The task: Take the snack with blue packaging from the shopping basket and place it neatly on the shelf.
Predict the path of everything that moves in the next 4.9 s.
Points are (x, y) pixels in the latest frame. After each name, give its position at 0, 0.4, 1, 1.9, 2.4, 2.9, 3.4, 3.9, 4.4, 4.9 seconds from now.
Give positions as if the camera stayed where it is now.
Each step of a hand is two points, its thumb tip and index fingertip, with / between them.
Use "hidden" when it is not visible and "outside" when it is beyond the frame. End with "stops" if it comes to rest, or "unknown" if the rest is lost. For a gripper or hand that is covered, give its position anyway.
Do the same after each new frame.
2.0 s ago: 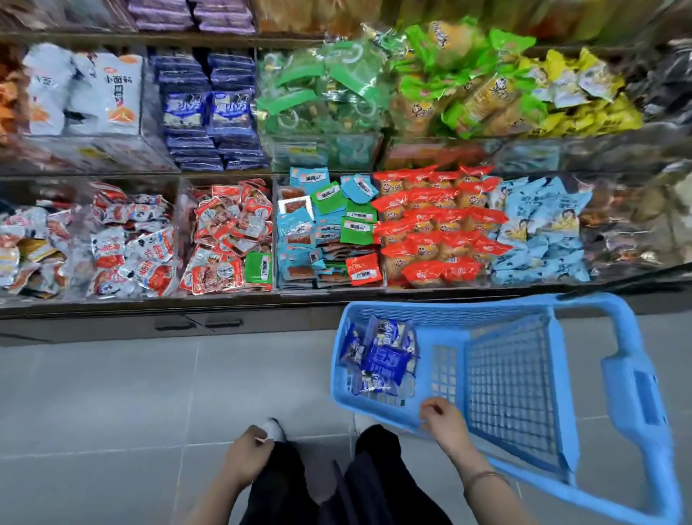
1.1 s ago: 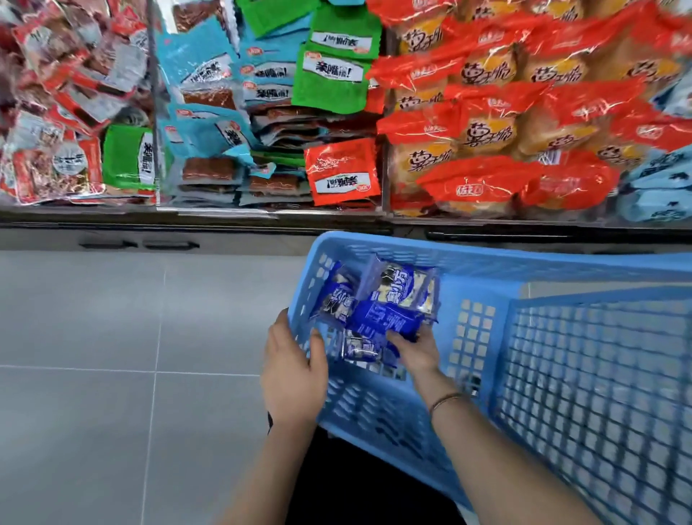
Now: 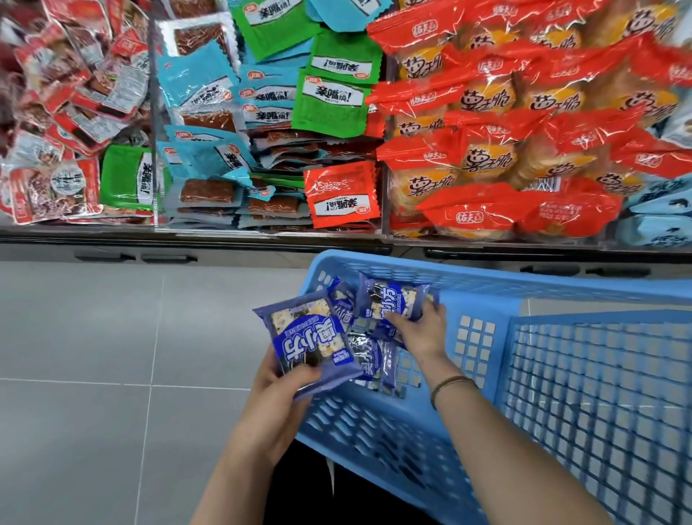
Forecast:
blue snack packet: (309, 341) (325, 344) (345, 322) hidden hidden hidden hidden hidden hidden hidden
blue snack packet: (390, 302) (411, 346) (388, 325) (260, 372) (75, 478) outside outside outside outside outside
blue snack packet: hidden (412, 301) (412, 301) (408, 309) (365, 378) outside outside outside outside outside
left hand: (323, 376)/(322, 341) (317, 360)/(324, 323) (330, 323)/(347, 313) (254, 364)/(246, 340) (73, 454)/(59, 422) outside outside outside unknown
right hand: (385, 312)/(406, 311) (425, 345)/(411, 328) (391, 349)/(386, 343) (409, 313)/(403, 313) (389, 360)/(407, 364) (58, 387)/(41, 387) outside outside outside outside

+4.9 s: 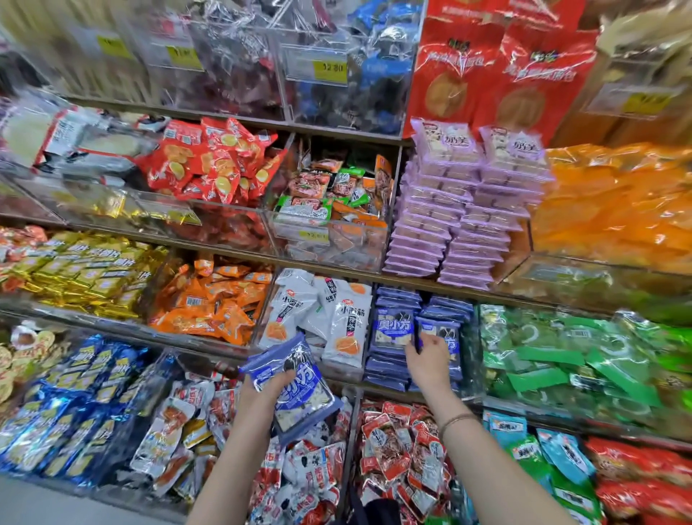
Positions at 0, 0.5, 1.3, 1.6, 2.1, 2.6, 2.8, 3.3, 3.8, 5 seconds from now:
blue snack packet: hidden hidden (332, 368) (345, 370) (398, 346) (396, 320) stops
blue snack packet: (293, 386) (335, 376) (444, 337) stops
left hand: (297, 367)/(266, 354) (331, 349)/(301, 343) (327, 344)/(301, 338) (339, 344)/(320, 340) (341, 375)/(323, 346) (325, 425)/(315, 368) (329, 396)/(312, 348) (330, 491)/(324, 506) outside outside
right hand: (410, 339)/(417, 334) (350, 385)/(351, 378) (460, 363)/(452, 361) (432, 365)/(428, 361) (417, 359)/(414, 356) (410, 333)/(414, 335) (406, 337)/(418, 327) (423, 461)/(419, 462) outside outside

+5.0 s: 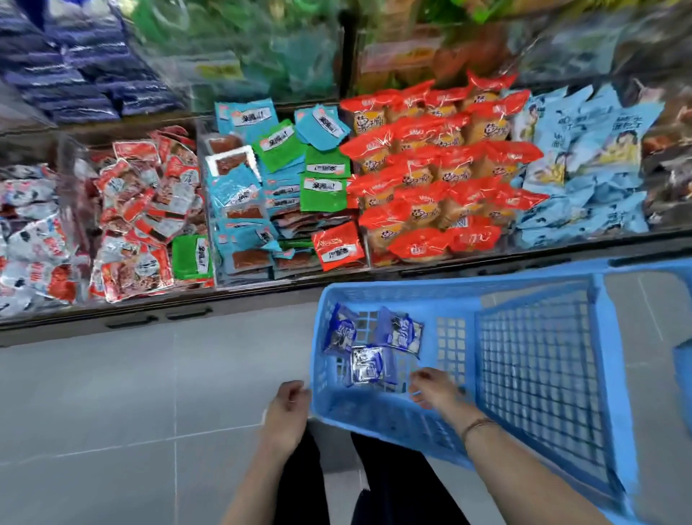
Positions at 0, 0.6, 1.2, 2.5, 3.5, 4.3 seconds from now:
blue snack packet: (370, 365) (360, 362) hidden (308, 382) outside outside
blue snack packet: (401, 332) (401, 332) (402, 327) (272, 365) (66, 494) outside
blue snack packet: (341, 330) (341, 330) (341, 330) (347, 330) (372, 385) (183, 278)
left hand: (305, 395)/(306, 389) (317, 336)/(319, 349) (315, 336)/(319, 351) (283, 366)/(273, 352) (78, 502)/(90, 468) outside
right hand: (413, 381)/(411, 387) (358, 366)/(370, 368) (407, 324)/(421, 330) (352, 337)/(364, 306) (384, 396)/(395, 401) (218, 291)/(207, 299)

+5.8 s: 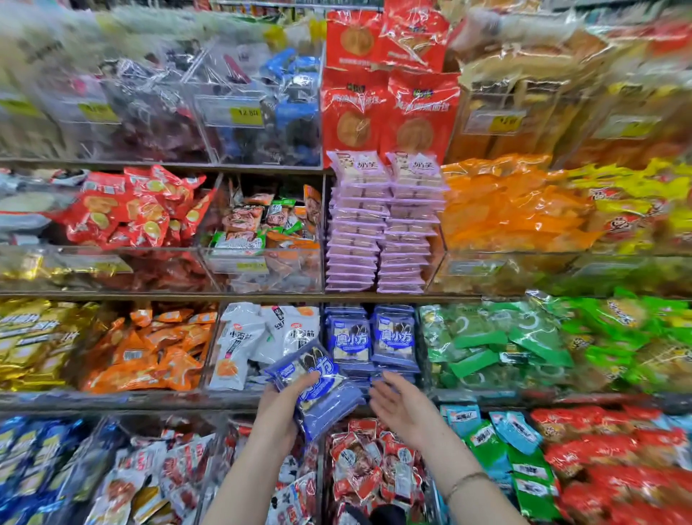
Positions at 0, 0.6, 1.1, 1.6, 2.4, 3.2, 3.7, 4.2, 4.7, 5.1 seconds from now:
blue snack packet: (331, 409) (312, 364) (287, 369) (343, 343) (354, 330) (349, 336) stops
blue snack packet: (307, 378) (354, 342) (343, 331) hidden hidden hidden hidden hidden hidden hidden
left hand: (324, 375)/(303, 367) (305, 363)/(303, 365) (278, 371)/(280, 365) (330, 345)/(329, 338) (339, 359)/(352, 330) (360, 416)/(330, 384) (346, 423)/(334, 406) (353, 411)/(338, 402) (353, 391)/(351, 390) (355, 397)/(351, 382)
right hand: (379, 374)/(375, 374) (364, 352)/(364, 356) (362, 346)/(365, 349) (355, 353)/(360, 343) (404, 342)/(409, 324) (365, 409)/(372, 388) (359, 411)/(356, 412) (359, 402)/(351, 400) (364, 421)/(355, 413) (350, 385)/(349, 364)

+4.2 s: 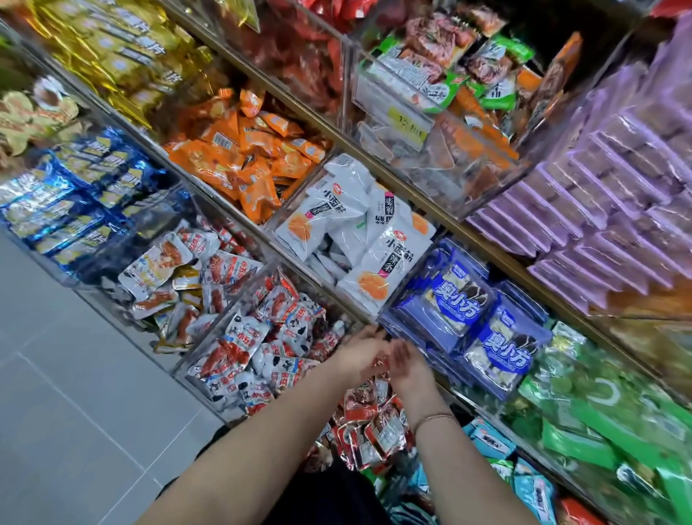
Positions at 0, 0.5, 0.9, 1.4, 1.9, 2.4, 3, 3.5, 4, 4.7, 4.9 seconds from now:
blue snack packet: (451, 296) (451, 296) (448, 297) (442, 275) (439, 279) (446, 285) (450, 285) (449, 286) (454, 284) (459, 294) (459, 294)
bunch of blue snack packets: hidden hidden hidden (421, 409) (421, 409) (421, 409) (411, 393) (432, 399) (437, 404) (431, 427) (424, 425)
left hand: (392, 357)/(381, 329) (406, 341)/(405, 340) (405, 351)/(411, 332) (408, 334)/(400, 315) (398, 324)/(400, 321) (446, 305)/(450, 317) (451, 308)/(435, 319) (452, 296)/(434, 317) (464, 317)/(444, 314) (448, 333)/(427, 350) (435, 351)/(420, 361)
right hand: (401, 346)/(396, 340) (395, 373)/(392, 359) (415, 356)/(432, 334) (431, 337)/(460, 282) (424, 342)/(446, 286) (442, 347)/(468, 280) (381, 395)/(415, 396) (421, 390)/(449, 393) (437, 389)/(447, 384) (423, 419)/(423, 404) (410, 416)/(412, 401)

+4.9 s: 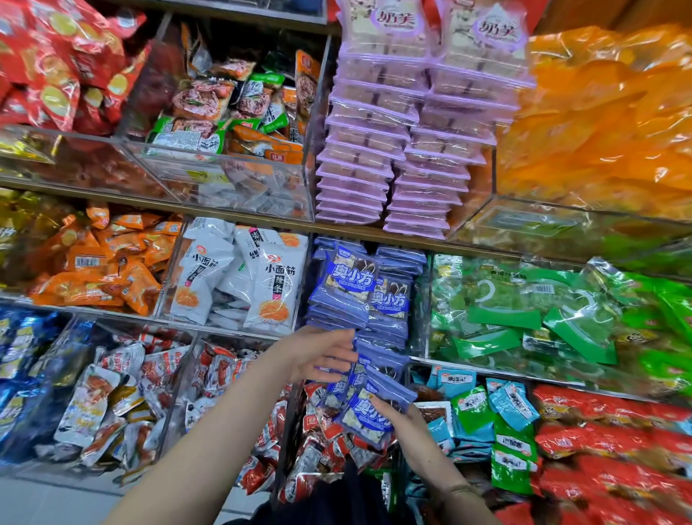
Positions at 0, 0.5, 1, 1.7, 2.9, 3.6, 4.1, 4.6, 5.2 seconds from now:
blue snack packet: (348, 278) (348, 278) (348, 278) (348, 278) (348, 278) (336, 261) (332, 261) (330, 268) (330, 268)
bunch of blue snack packets: (373, 401) (359, 399) (350, 404) (357, 386) (396, 377) (390, 336) (389, 305) (406, 285) (407, 284)
left hand: (352, 334)/(350, 350) (328, 383)/(324, 361) (360, 398)/(333, 372) (355, 427)/(335, 348) (390, 397)/(367, 358) (358, 296)/(371, 279) (354, 352)/(366, 274) (388, 324)/(406, 257) (383, 326)/(412, 254)
right hand: (365, 400)/(369, 386) (346, 404)/(358, 386) (338, 416)/(373, 383) (344, 423)/(373, 360) (387, 396)/(413, 376) (371, 348)/(402, 337) (376, 306)/(376, 312) (408, 350)/(398, 354) (398, 348)/(395, 340)

